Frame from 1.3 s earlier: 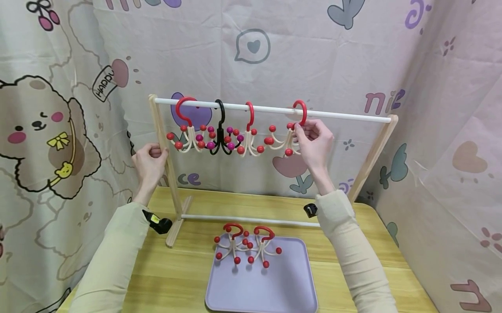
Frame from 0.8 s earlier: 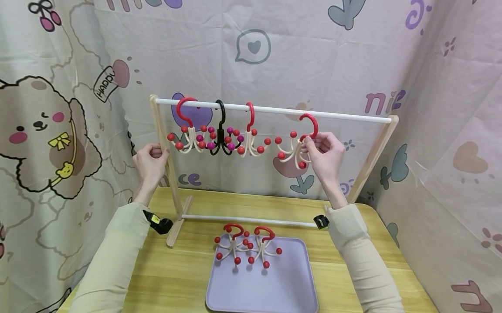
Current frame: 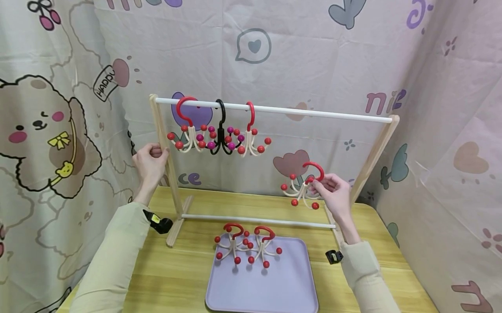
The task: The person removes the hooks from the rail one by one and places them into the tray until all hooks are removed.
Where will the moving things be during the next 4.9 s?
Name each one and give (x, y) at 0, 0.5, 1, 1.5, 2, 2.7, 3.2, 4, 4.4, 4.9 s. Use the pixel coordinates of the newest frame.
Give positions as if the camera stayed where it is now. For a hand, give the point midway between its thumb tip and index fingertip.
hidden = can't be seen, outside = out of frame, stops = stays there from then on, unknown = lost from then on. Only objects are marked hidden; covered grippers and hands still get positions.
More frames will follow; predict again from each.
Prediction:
red and cream multi-prong hook: (304, 188) (302, 211) (300, 226) (296, 238) (293, 244) (292, 247) stops
right hand: (311, 182) (308, 206) (306, 223) (302, 233) (299, 239) (297, 244) (297, 244) (295, 243) (293, 236) (292, 227)

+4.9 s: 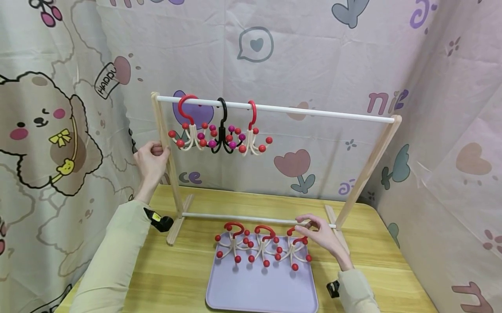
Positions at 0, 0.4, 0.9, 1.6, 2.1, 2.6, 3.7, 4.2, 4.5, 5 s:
right hand: (293, 227) (290, 219) (284, 207) (276, 181) (274, 163) (269, 147) (253, 124) (247, 121) stops

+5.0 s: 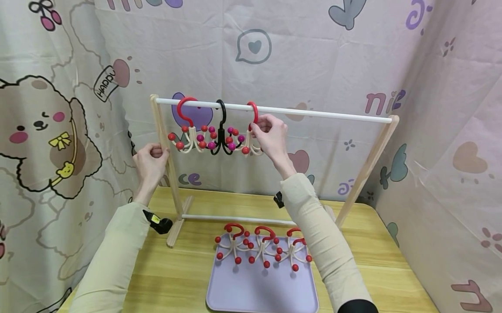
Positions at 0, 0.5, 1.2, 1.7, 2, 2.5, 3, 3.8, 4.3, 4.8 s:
red and cream multi-prong hook: (250, 136) (253, 134) (257, 131) (261, 136) (262, 145) (262, 169) (255, 210) (232, 255) (227, 271) (227, 274)
right hand: (247, 122) (251, 120) (258, 117) (264, 123) (267, 133) (266, 160) (259, 202) (233, 251) (229, 266) (226, 270)

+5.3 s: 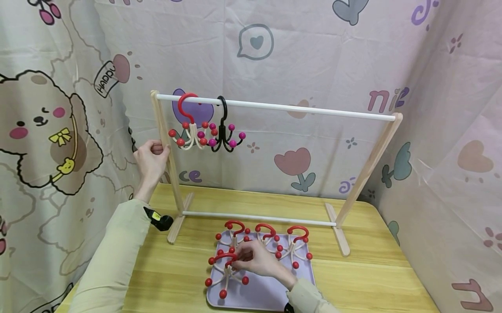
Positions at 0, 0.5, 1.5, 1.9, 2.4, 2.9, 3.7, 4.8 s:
right hand: (227, 267) (229, 269) (230, 269) (229, 268) (230, 263) (230, 256) (235, 226) (238, 167)

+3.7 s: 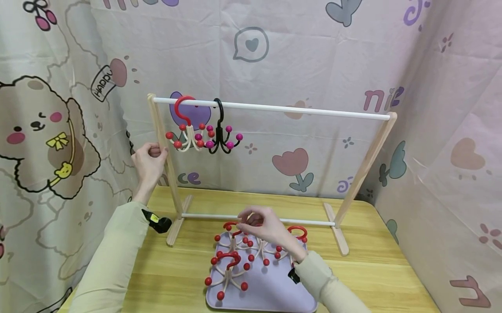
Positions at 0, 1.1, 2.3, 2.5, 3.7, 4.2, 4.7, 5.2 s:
black multi-prong hook with pink tips: (219, 132) (219, 132) (219, 132) (219, 132) (221, 133) (225, 129) (229, 125) (237, 133)
right hand: (233, 227) (235, 168) (221, 124) (219, 121) (216, 118) (222, 116) (227, 114) (236, 124)

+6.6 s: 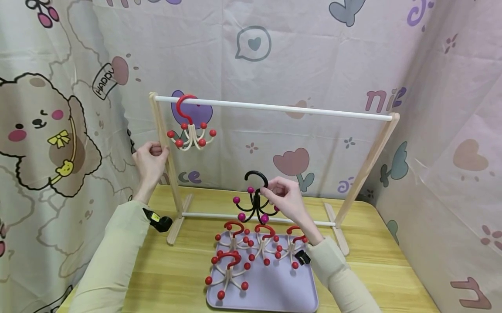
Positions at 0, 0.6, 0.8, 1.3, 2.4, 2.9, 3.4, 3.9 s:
black multi-prong hook with pink tips: (256, 201) (265, 226) (267, 233) (266, 252) (267, 266) (265, 270) (266, 273) (266, 275)
right hand: (258, 192) (266, 218) (268, 224) (269, 248) (270, 264) (267, 268) (268, 272) (268, 274)

